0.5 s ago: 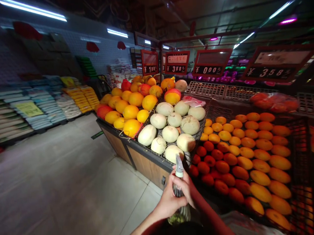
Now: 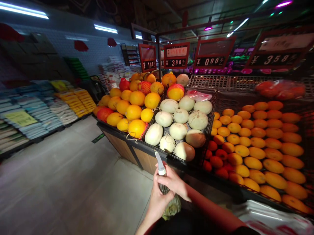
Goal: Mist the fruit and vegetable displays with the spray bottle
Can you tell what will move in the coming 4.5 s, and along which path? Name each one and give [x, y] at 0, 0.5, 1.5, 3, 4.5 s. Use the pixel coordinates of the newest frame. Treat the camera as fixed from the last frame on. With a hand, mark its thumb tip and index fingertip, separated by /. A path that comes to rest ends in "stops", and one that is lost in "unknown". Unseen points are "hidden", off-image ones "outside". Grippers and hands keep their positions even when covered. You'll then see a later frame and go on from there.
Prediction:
clear spray bottle with yellowish liquid: [166, 189] [206, 196] [153, 155] [170, 125] [146, 146]
left hand: [173, 191]/[161, 168] [208, 214]/[200, 174] [150, 171]/[147, 164] [162, 138]/[165, 134] [143, 149]/[150, 156]
right hand: [159, 178]/[155, 169] [204, 173]/[205, 167] [147, 140]/[149, 134] [167, 114]/[168, 112] [144, 133]/[150, 130]

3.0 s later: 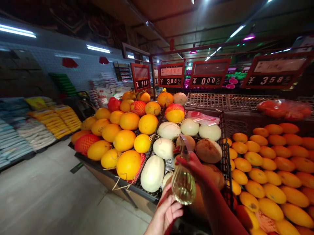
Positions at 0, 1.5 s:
clear spray bottle with yellowish liquid: [184, 176] [147, 212]
left hand: [171, 195]/[173, 184] [140, 207]/[152, 219]
right hand: [176, 157]/[176, 150] [142, 185]/[150, 174]

